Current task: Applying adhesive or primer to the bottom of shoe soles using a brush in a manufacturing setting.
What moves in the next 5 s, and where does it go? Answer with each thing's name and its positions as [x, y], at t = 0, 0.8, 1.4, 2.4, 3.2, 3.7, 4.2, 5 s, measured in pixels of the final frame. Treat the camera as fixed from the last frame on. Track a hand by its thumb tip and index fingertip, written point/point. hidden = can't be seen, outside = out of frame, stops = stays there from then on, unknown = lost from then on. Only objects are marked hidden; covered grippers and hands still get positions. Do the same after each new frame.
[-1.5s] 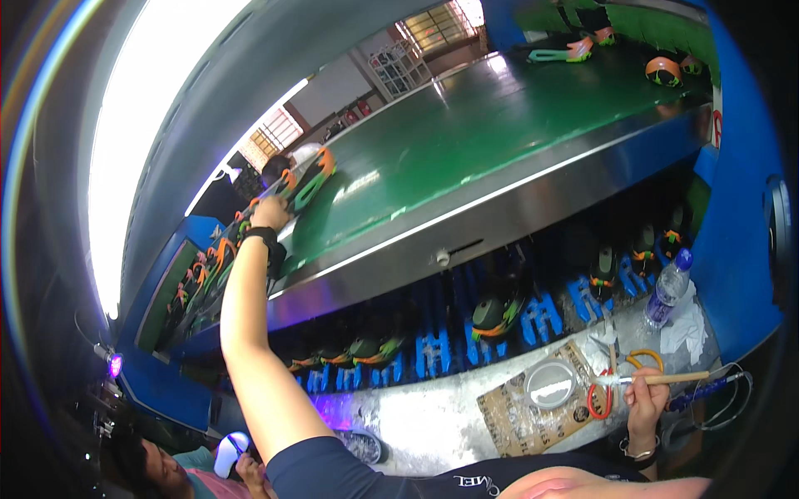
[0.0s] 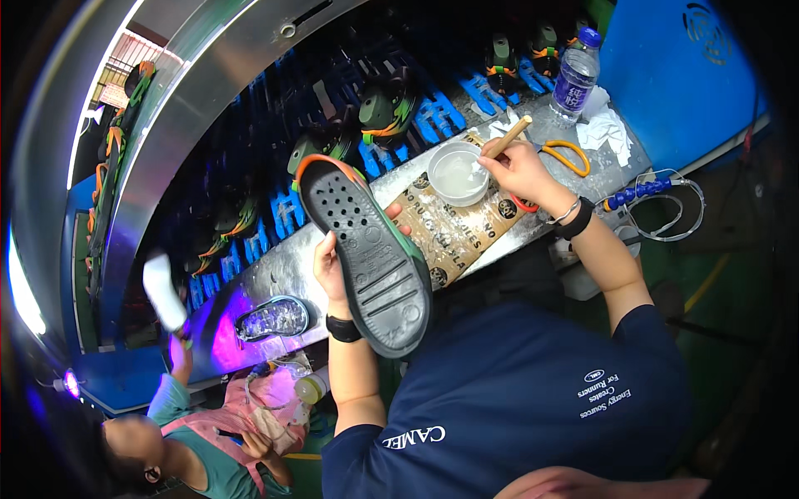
wooden-handled glue brush: [502, 143] [514, 147] [526, 166] [533, 191] [538, 255] [592, 204] [611, 207] [622, 183]
black shoe sole with orange and green trim: [368, 256] [410, 284] [409, 281] [423, 273] [421, 255] [347, 204] outside outside
left hand: [329, 238]/[373, 198] [381, 226]/[419, 224] [396, 227]/[431, 227] [412, 221]/[422, 192] [412, 205]/[407, 166] [294, 163]/[323, 133] outside outside
right hand: [484, 162]/[486, 158] [470, 169]/[466, 159] [481, 180]/[480, 176] [489, 206]/[488, 199] [488, 274]/[483, 266] [570, 209]/[562, 191] [596, 210]/[586, 201] [604, 177]/[598, 176]

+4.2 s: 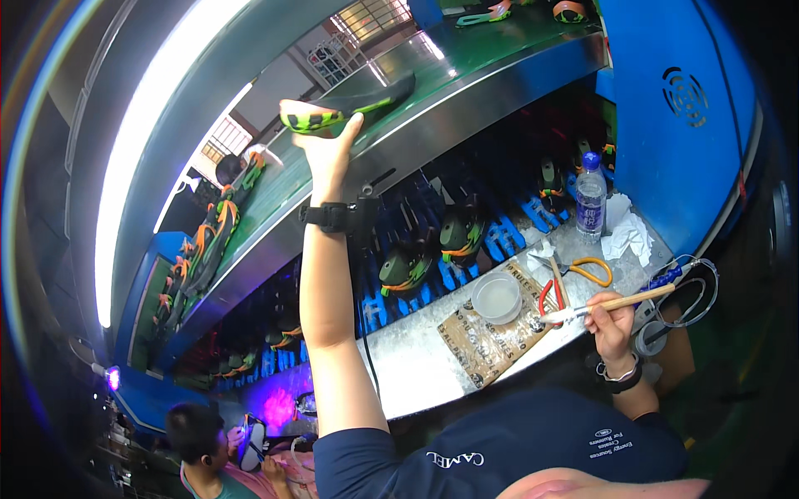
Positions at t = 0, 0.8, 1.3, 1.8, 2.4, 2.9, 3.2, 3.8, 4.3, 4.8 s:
wooden-handled glue brush: [612, 303] [631, 280] [623, 274] [612, 289] [594, 300] [589, 286] [542, 263] [538, 282] [528, 291] [535, 319]
black shoe sole with orange and green trim: [347, 107] [414, 36] [414, 36] [414, 36] [414, 36] hidden hidden hidden hidden hidden
black shoe sole with orange and green trim: [212, 247] [212, 247] [226, 223] [214, 243] [190, 229] [193, 268] [371, 335] [396, 296] [404, 293] [398, 291]
left hand: [347, 118]/[298, 121] [423, 58]/[395, 49] [235, 230]/[205, 237] [203, 256]/[186, 270] [181, 223]/[141, 228] [197, 255]/[197, 238] [333, 323]/[382, 308] [422, 331]/[411, 303] [430, 338]/[423, 307] [440, 349]/[421, 315]
right hand: [598, 308]/[592, 303] [614, 279]/[610, 279] [612, 274]/[607, 273] [599, 290]/[595, 287] [577, 301]/[574, 297] [565, 292]/[562, 292] [520, 280]/[521, 277] [508, 301]/[508, 296] [496, 311]/[491, 302] [506, 334]/[502, 328]

